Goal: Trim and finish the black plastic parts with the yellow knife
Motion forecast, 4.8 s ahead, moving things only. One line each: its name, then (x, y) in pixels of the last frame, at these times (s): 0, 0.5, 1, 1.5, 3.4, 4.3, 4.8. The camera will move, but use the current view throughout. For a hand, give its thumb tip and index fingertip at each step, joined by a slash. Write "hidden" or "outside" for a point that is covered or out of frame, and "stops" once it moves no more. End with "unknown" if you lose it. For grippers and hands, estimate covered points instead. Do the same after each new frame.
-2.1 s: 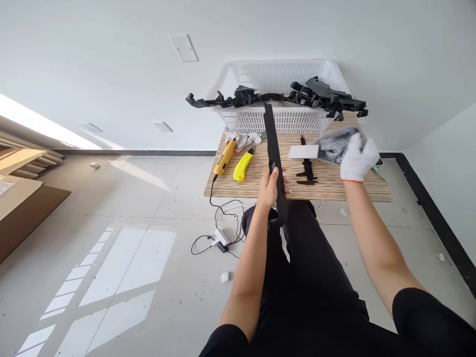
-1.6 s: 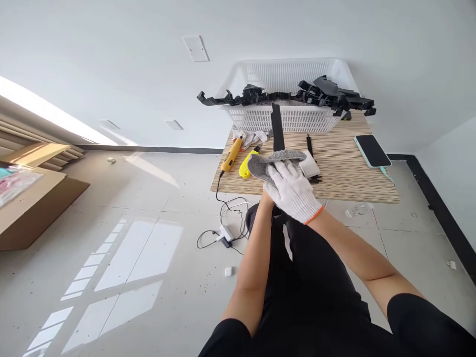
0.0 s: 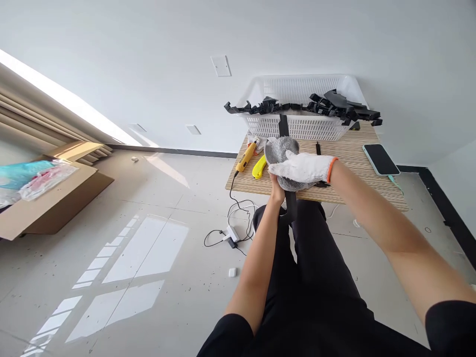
long black plastic strip: hidden (285, 169) (286, 168) (287, 169) (296, 173) (284, 148) (299, 154)
grey cloth: hidden (299, 177) (299, 179) (299, 180) (301, 199) (312, 192) (319, 187)
flat white box: hidden (312, 163) (322, 159) (343, 155) (344, 150) stops
black caliper: (319, 152) (319, 152) (325, 152) (351, 151) stops

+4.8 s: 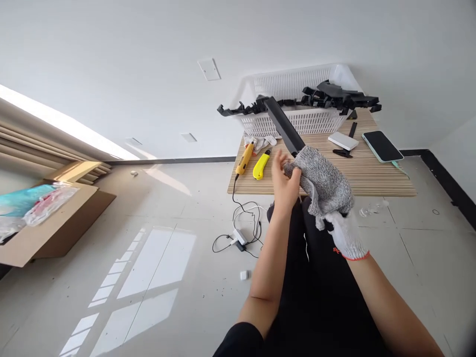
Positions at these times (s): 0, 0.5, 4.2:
long black plastic strip: (300, 151) (320, 169) (308, 182)
grey cloth: (324, 182) (341, 191) (258, 191)
left hand: (297, 168)/(288, 155) (334, 179)/(330, 174) (250, 175)/(232, 186)
right hand: (321, 215)/(329, 224) (331, 226)/(333, 219) (347, 167)/(354, 177)

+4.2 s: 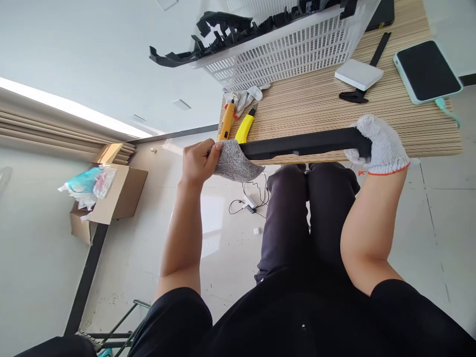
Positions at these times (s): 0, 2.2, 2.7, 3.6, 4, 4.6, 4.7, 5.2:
long black plastic strip: (294, 146) (247, 158) (248, 158) (254, 152) (262, 151) (310, 158) (313, 159) (320, 168)
grey cloth: (237, 162) (281, 165) (282, 167) (282, 163) (228, 156) (270, 169) (273, 175) (277, 185)
right hand: (352, 118)/(363, 132) (303, 143)/(316, 156) (301, 147)/(317, 156) (306, 145)/(325, 155) (311, 140)/(328, 154) (377, 130)/(383, 147) (383, 117)/(391, 139) (393, 120)/(398, 139)

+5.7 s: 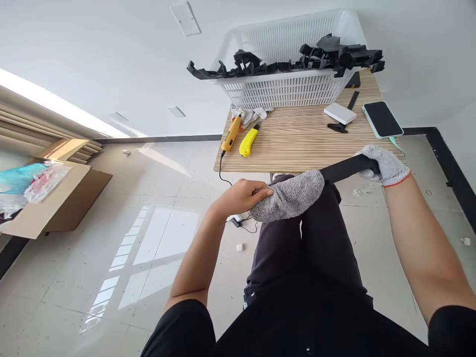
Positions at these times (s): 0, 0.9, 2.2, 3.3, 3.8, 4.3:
long black plastic strip: (316, 178) (308, 167) (300, 167) (302, 167) (303, 165) hidden
grey cloth: (289, 196) (287, 180) (314, 163) (275, 185) (313, 177) (330, 175)
left hand: (273, 189)/(255, 199) (258, 171)/(260, 164) (302, 170)/(312, 161) (256, 189)/(262, 178) (310, 172)/(317, 162) (326, 167)/(335, 157)
right hand: (356, 145)/(361, 159) (355, 151)/(357, 163) (336, 144)/(340, 159) stops

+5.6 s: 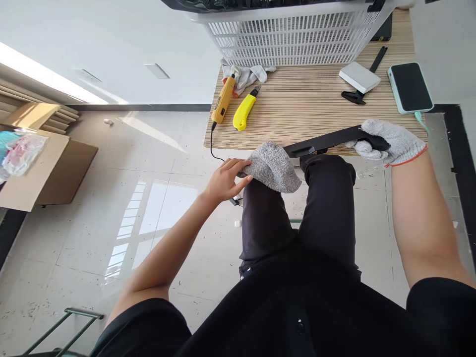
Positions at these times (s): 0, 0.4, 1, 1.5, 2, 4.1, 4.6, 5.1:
grey cloth: (272, 168) (298, 165) (341, 158) (285, 164) (264, 167) (276, 166) (265, 171) (302, 163)
left hand: (253, 177)/(253, 164) (298, 168)/(293, 152) (349, 139)/(352, 138) (266, 159)/(272, 155) (236, 165)/(242, 162) (252, 162)/(254, 162) (239, 167)/(242, 168) (286, 153)/(291, 151)

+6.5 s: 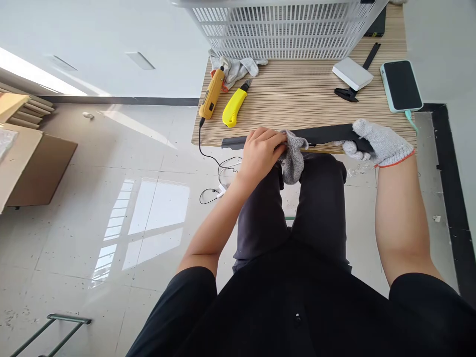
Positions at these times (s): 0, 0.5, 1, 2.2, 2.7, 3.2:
long black plastic strip: hidden hidden (293, 135) (297, 143) stops
grey cloth: (293, 156) (301, 154) (301, 154) (300, 154) (307, 155) (302, 157)
left hand: (279, 144)/(286, 143) (291, 137)/(292, 139) (285, 143)/(284, 143) (281, 150)/(289, 139) (289, 147)/(288, 144) (282, 152)/(290, 147)

